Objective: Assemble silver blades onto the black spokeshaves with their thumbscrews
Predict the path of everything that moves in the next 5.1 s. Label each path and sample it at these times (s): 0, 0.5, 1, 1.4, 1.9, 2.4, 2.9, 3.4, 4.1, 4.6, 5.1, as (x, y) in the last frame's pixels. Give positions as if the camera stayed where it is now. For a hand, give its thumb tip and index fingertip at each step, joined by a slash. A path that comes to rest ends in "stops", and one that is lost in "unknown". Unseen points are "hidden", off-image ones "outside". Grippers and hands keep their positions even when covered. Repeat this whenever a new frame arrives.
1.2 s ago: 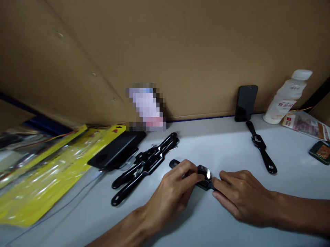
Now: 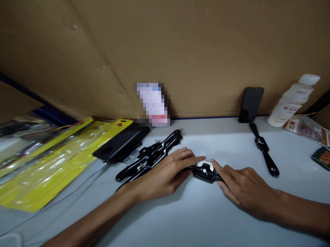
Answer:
left hand: (190, 168)/(209, 160) (188, 168)/(207, 163) (200, 175)/(202, 169) (195, 167)/(208, 166) (195, 167)/(209, 165) (195, 167)/(206, 167) (192, 165)/(201, 168) (187, 173)/(206, 167) (189, 173)/(206, 166) (204, 171)/(201, 174) (204, 176)/(204, 173)
right hand: (221, 182)/(211, 162) (219, 180)/(210, 164) (218, 185)/(214, 179) (219, 185)/(213, 176) (221, 185)/(215, 179) (220, 183)/(213, 171) (220, 183)/(212, 169) (220, 183)/(212, 169) (221, 182)/(213, 172) (218, 186)/(212, 176) (217, 190)/(211, 180)

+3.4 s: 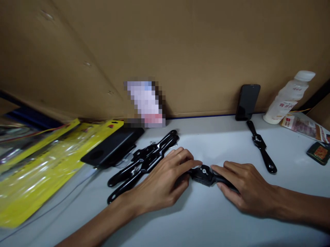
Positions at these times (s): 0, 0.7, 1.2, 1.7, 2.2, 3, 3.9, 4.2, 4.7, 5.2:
left hand: (185, 175)/(204, 167) (187, 174)/(205, 167) (203, 172)/(200, 175) (202, 177)/(202, 174) (203, 173)/(201, 174) (198, 171)/(207, 171) (197, 177)/(208, 179) (190, 168)/(202, 168) (192, 170)/(206, 162) (191, 170)/(209, 166)
right hand: (220, 183)/(211, 169) (220, 182)/(211, 172) (218, 186)/(211, 176) (217, 190)/(210, 180) (217, 187)/(215, 180) (218, 187)/(216, 188) (217, 188)/(214, 185) (217, 189)/(213, 185) (217, 188)/(211, 178) (218, 187)/(220, 185)

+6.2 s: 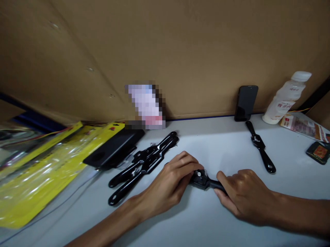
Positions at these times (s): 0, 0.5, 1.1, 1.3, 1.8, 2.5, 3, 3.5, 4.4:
left hand: (192, 170)/(207, 172) (192, 169)/(207, 171) (193, 169)/(208, 171) (193, 169)/(208, 171) (198, 171)/(195, 170) (193, 174)/(205, 176) (189, 174)/(203, 180) (193, 175)/(203, 177) (190, 164)/(196, 166)
right hand: (218, 190)/(219, 186) (217, 189)/(219, 186) (218, 189)/(219, 185) (218, 189)/(219, 185) (218, 189)/(219, 185) (218, 189)/(218, 183) (218, 189)/(218, 184) (217, 188)/(218, 184) (219, 186)/(214, 181)

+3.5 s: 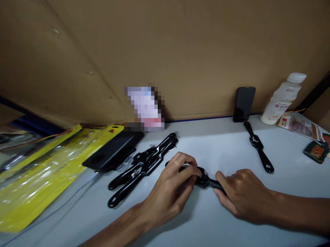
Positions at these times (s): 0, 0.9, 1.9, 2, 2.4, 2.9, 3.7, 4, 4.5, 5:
left hand: (192, 175)/(202, 178) (189, 164)/(196, 167) (190, 168)/(205, 166) (190, 167)/(204, 163) (191, 167)/(204, 167) (203, 174)/(198, 175) (195, 172)/(205, 170) (194, 173)/(195, 173) (198, 182)/(192, 176) (199, 181)/(193, 177)
right hand: (216, 188)/(217, 184) (218, 186)/(213, 181) (218, 186)/(207, 169) (218, 187)/(207, 169) (217, 186)/(208, 168) (217, 186)/(216, 182) (215, 186)/(217, 184) stops

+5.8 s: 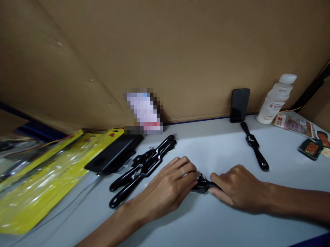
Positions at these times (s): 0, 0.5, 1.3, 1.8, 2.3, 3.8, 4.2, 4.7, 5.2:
black spokeshave with blade and thumbscrew: (200, 184) (199, 191) (199, 186) (221, 144) stops
black spokeshave body: (150, 166) (150, 166) (154, 160) (158, 154) (194, 193) (207, 179) (207, 177) (206, 178) (196, 191)
silver slotted blade: hidden hidden hidden hidden hidden hidden (170, 159) (172, 158) (193, 177)
left hand: (196, 178)/(202, 178) (188, 185)/(202, 190) (149, 146)/(154, 150) (158, 162)/(154, 162) (181, 176)/(193, 165) (170, 156)/(175, 151) (172, 162)/(177, 153) (170, 162)/(171, 161) (189, 168)/(189, 178)
right hand: (210, 189)/(216, 185) (211, 193)/(218, 190) (213, 189)/(219, 188) (216, 171)/(213, 164) (210, 190)/(209, 180) (213, 187)/(212, 178) (213, 185)/(212, 177) (212, 186)/(217, 181) (211, 195)/(211, 190)

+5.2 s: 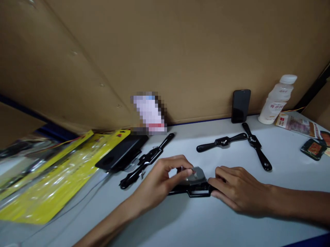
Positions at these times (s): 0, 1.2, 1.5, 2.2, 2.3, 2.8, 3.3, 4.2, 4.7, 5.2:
silver slotted blade: (195, 176) (201, 186) stops
small black blade cap: hidden hidden hidden hidden hidden hidden hidden hidden (141, 155) (148, 151)
left hand: (191, 167)/(191, 177) (198, 178)/(203, 184) (197, 177)/(202, 184) (197, 178)/(200, 183) (196, 178)/(200, 183) (195, 175)/(199, 180) (135, 162)/(133, 167) (120, 156)/(127, 158) (137, 161)/(144, 157) (146, 152)/(141, 156)
right hand: (213, 193)/(213, 189) (213, 194)/(216, 193) (212, 194)/(217, 193) (213, 194)/(216, 193) (213, 194)/(216, 192) (214, 193)/(219, 196) (214, 192)/(218, 195) (214, 192)/(218, 194) stops

